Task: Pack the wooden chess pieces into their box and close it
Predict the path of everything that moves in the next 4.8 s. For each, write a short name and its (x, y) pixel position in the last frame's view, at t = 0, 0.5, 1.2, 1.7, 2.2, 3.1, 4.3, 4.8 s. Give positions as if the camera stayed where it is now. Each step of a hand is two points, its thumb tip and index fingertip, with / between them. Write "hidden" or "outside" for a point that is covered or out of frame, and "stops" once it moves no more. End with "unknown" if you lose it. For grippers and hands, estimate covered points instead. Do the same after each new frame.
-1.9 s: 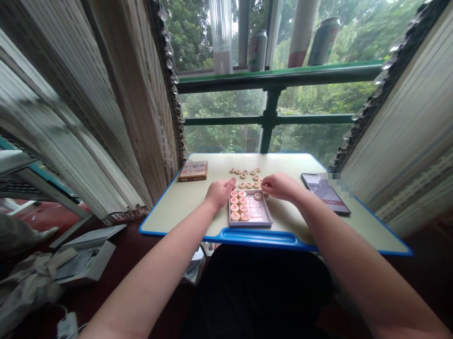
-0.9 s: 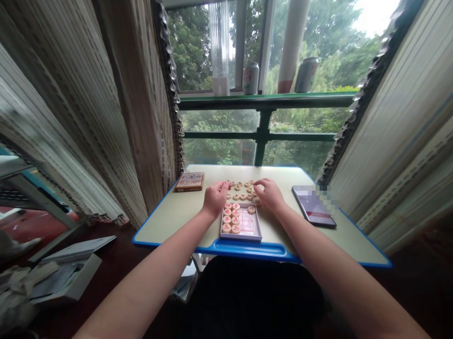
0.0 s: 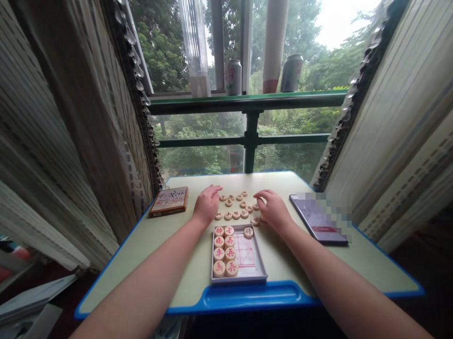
left hand: (217, 192)/(223, 189) (227, 195)/(230, 196) (221, 204)/(230, 197) (223, 202)/(230, 202) (238, 213)/(243, 212) (250, 236)/(252, 234) (237, 218)/(239, 216) (237, 220)/(237, 222)
right hand: (258, 197)/(252, 197) (244, 206)/(238, 203) (239, 201)/(234, 201) (237, 204)/(236, 202) (243, 202)/(242, 199) (258, 219)/(253, 203) (252, 234)/(247, 224) (249, 239)/(247, 238)

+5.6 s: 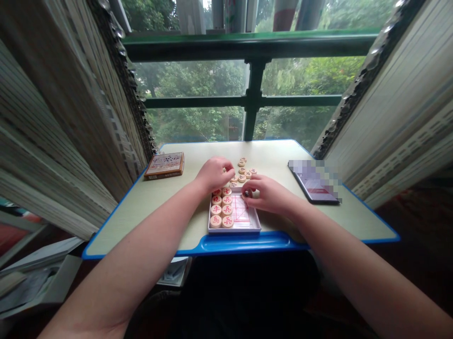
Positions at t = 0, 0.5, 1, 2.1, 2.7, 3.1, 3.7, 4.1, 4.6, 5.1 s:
left hand: (233, 170)/(232, 174) (233, 170)/(233, 174) (234, 173)/(236, 176) (233, 178)/(231, 183) (239, 182)/(232, 181) (238, 180)/(232, 180) (238, 183)/(232, 179) (234, 183)/(233, 177) (237, 183)/(236, 174) (237, 182)/(237, 179)
right hand: (246, 198)/(243, 196) (246, 196)/(243, 194) (246, 196)/(242, 195) (246, 192)/(244, 193) (246, 194)/(243, 195) (246, 197)/(243, 195) (252, 190)/(249, 189) stops

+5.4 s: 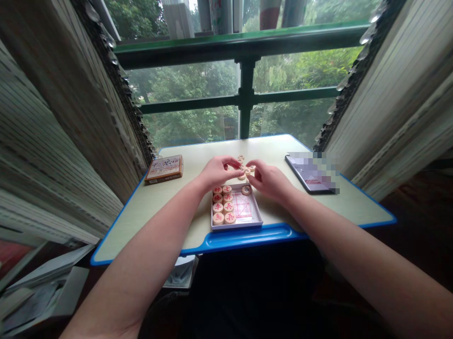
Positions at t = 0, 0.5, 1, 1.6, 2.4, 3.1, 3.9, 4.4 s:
round wooden chess piece with dark character: (248, 172) (246, 169) (242, 183) (246, 188) stops
left hand: (246, 173)/(242, 167) (249, 169)/(246, 173) (246, 186)/(239, 181) (248, 193)/(238, 187) (247, 193)/(239, 188) stops
right hand: (249, 176)/(244, 168) (244, 172)/(244, 171) (265, 163)/(258, 161) (258, 171)/(253, 171) (264, 161)/(260, 159) (263, 165)/(259, 169) (259, 167)/(257, 169) (256, 166)/(257, 170)

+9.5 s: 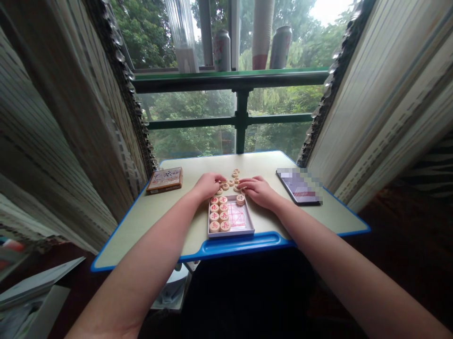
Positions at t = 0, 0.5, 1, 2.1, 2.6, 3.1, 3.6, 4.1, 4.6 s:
round wooden chess piece with dark character: hidden (238, 185) (242, 182) (244, 178) (242, 179) stops
left hand: (218, 185)/(226, 181) (224, 185)/(227, 185) (228, 185)/(226, 185) (234, 191)/(234, 186) (214, 202)/(216, 199) (217, 198)/(217, 196) (221, 199)/(225, 200) (237, 183)/(234, 182) (246, 186)/(242, 184)
right hand: (244, 187)/(236, 189) (243, 189)/(235, 191) (247, 186)/(238, 178) (244, 182)/(242, 179) (244, 183)/(242, 179) (243, 183)/(242, 181) stops

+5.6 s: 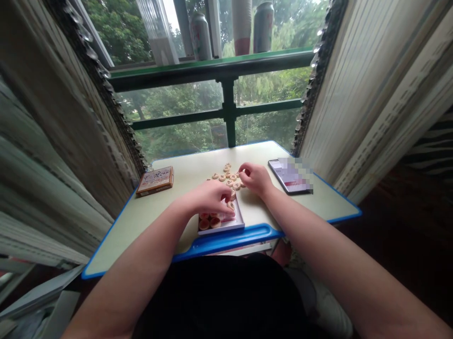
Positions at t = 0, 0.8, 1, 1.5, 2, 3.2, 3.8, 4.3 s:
left hand: (234, 213)/(225, 204) (226, 210)/(224, 208) (225, 210)/(225, 208) (232, 208)/(227, 208) (231, 203)/(228, 209) (227, 202)/(225, 208) (230, 203)/(226, 207) (231, 204)/(227, 204)
right hand: (242, 172)/(238, 174) (240, 176)/(237, 179) (241, 176)/(237, 179) (241, 175)/(238, 178) (240, 182)/(237, 185) stops

